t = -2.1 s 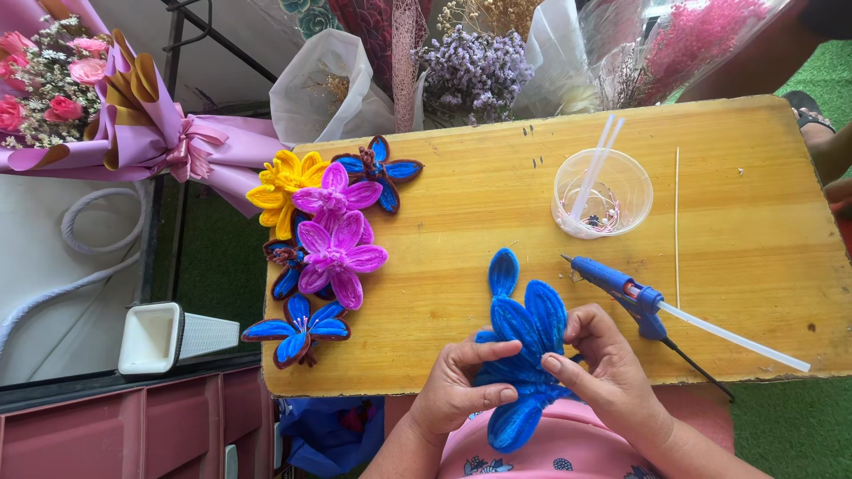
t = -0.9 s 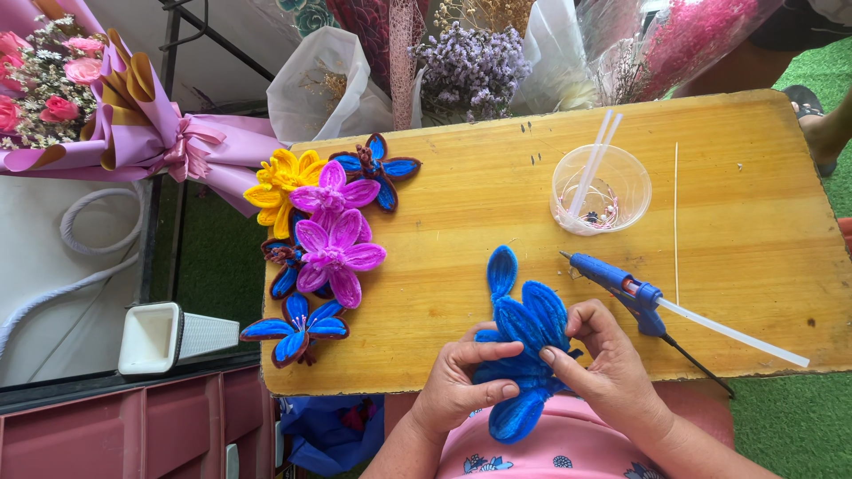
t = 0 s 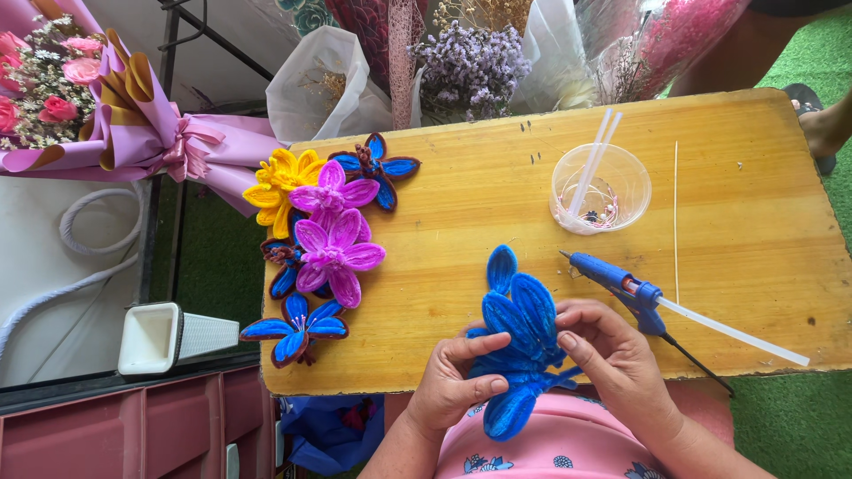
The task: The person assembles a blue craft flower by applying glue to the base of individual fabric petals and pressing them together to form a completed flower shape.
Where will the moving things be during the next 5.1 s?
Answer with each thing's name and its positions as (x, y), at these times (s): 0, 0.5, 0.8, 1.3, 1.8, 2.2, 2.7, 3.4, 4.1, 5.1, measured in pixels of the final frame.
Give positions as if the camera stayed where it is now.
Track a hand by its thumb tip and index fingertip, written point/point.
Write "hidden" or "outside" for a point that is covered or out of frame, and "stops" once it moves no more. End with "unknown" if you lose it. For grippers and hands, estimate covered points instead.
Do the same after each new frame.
left hand: (503, 385)/(506, 340) (506, 386)/(509, 341) (508, 387)/(512, 344) (508, 386)/(511, 339) (508, 390)/(514, 344) (509, 391)/(513, 345) (516, 357)/(488, 285) (516, 362)/(498, 322) (515, 357)/(513, 338) (516, 352)/(511, 332)
right hand: (564, 339)/(560, 327) (554, 352)/(568, 340) (554, 353)/(568, 340) (551, 352)/(565, 342) (544, 356)/(572, 346) (547, 355)/(573, 346) (545, 357)/(572, 343) (546, 359)/(569, 343) (546, 351)/(559, 351) (544, 349)/(559, 342)

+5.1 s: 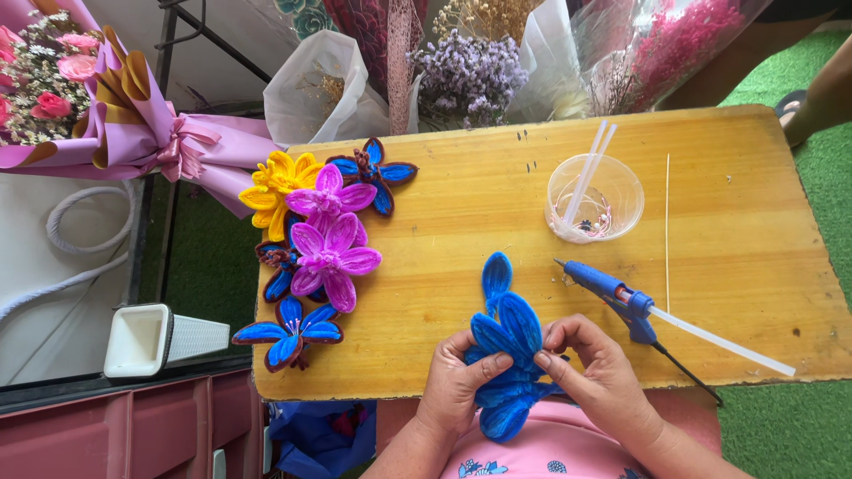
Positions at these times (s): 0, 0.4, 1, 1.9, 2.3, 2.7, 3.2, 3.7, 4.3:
blue fuzzy petal cluster: (510, 367) (510, 366) (509, 367) (509, 368) (509, 366) (509, 364) (509, 365) (505, 362) (412, 327)
left hand: (511, 360)/(506, 340) (511, 358)/(505, 342) (511, 359)/(506, 343) (512, 359)/(504, 342) (510, 358)/(503, 342) (509, 358)/(504, 339) (506, 357)/(500, 339) (499, 357)/(493, 339) (392, 323)/(385, 291)
right hand: (538, 357)/(554, 350) (537, 358)/(551, 349) (536, 360)/(549, 351) (535, 360)/(549, 352) (536, 359)/(549, 351) (542, 354)/(551, 347) (548, 351)/(550, 342) (565, 339)/(565, 325) (557, 366)/(559, 357)

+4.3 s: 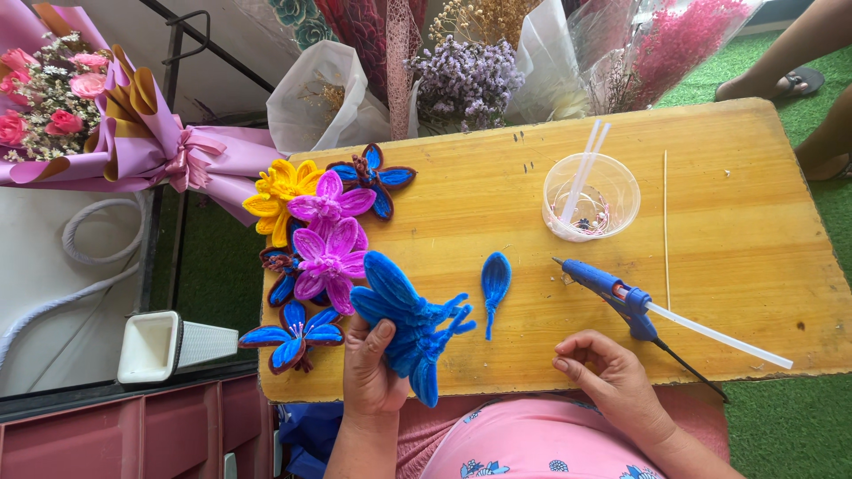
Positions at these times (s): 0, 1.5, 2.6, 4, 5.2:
blue fuzzy petal cluster: (410, 327) (472, 355) (450, 343) (486, 369) (505, 375)
blue hot glue gun: (610, 289) (610, 289) (610, 289) (647, 335) (638, 378)
left hand: (391, 323)/(384, 292) (462, 347)/(456, 325) (433, 345)/(419, 304) (466, 357)/(461, 340) (492, 364)/(487, 348)
right hand: (557, 364)/(559, 355) (545, 375)/(538, 366) (544, 382)/(539, 371) (649, 364)/(628, 347) (647, 396)/(627, 367)

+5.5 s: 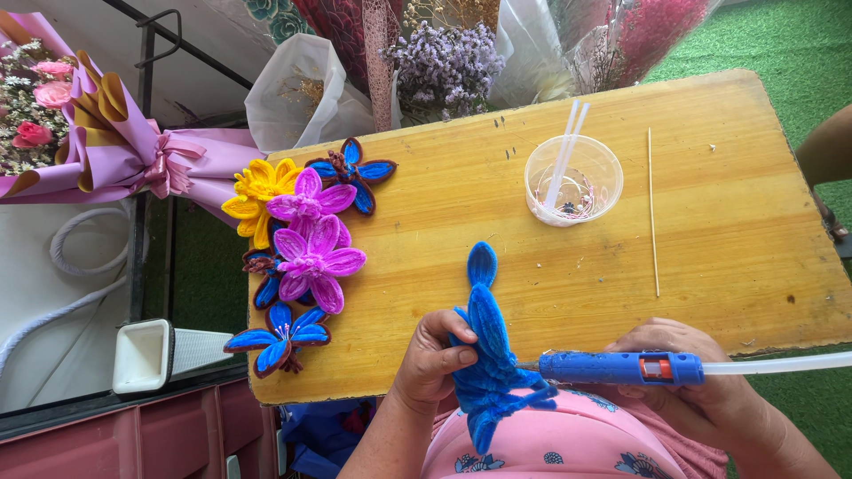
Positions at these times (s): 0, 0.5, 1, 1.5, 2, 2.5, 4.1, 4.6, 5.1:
blue fuzzy petal cluster: (490, 369) (487, 368) (487, 368) (488, 368) (492, 369) (490, 369) hidden hidden (216, 474)
single blue fuzzy petal: (482, 265) (482, 265) (482, 265) (482, 265) (482, 265) (482, 265) (482, 265) (479, 266) (501, 275)
blue hot glue gun: (620, 369) (625, 373) (621, 374) (619, 373) (624, 375) (622, 371) (622, 273) stops
right hand: (632, 384)/(616, 356) (644, 391)/(624, 363) (630, 392)/(620, 369) (628, 389)/(619, 365) (632, 392)/(618, 364) (633, 390)/(621, 360) (654, 324)/(676, 298) (478, 285)/(475, 271) (512, 287)/(507, 246)

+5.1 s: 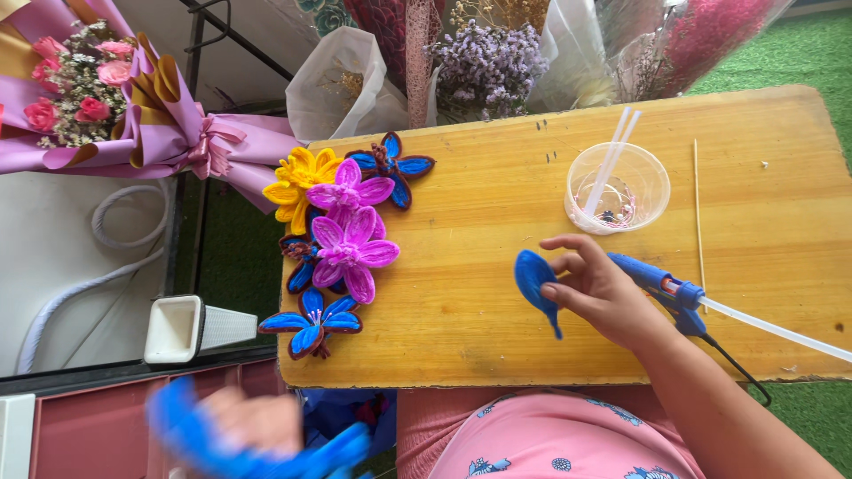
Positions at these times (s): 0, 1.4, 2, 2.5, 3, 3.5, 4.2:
blue fuzzy petal cluster: (246, 450) (532, 371) stops
single blue fuzzy petal: (535, 279) (606, 296) (589, 313) (587, 313) (585, 317) stops
left hand: (252, 388)/(280, 384) (529, 359)/(523, 338) (533, 357)/(527, 338) (534, 357)/(527, 340) (534, 353)/(516, 316) (536, 349)/(509, 282) (538, 352)/(523, 310)
right hand: (545, 292)/(542, 251) (604, 317)/(602, 304) (585, 333)/(583, 319) (583, 330)/(583, 319) (579, 335)/(581, 324) stops

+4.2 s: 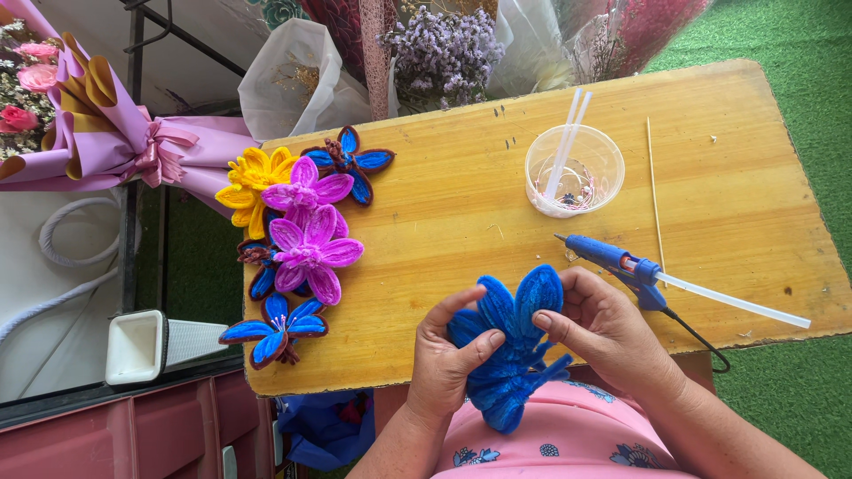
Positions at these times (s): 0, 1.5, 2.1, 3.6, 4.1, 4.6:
left hand: (502, 336)/(486, 296) (507, 336)/(499, 323) stops

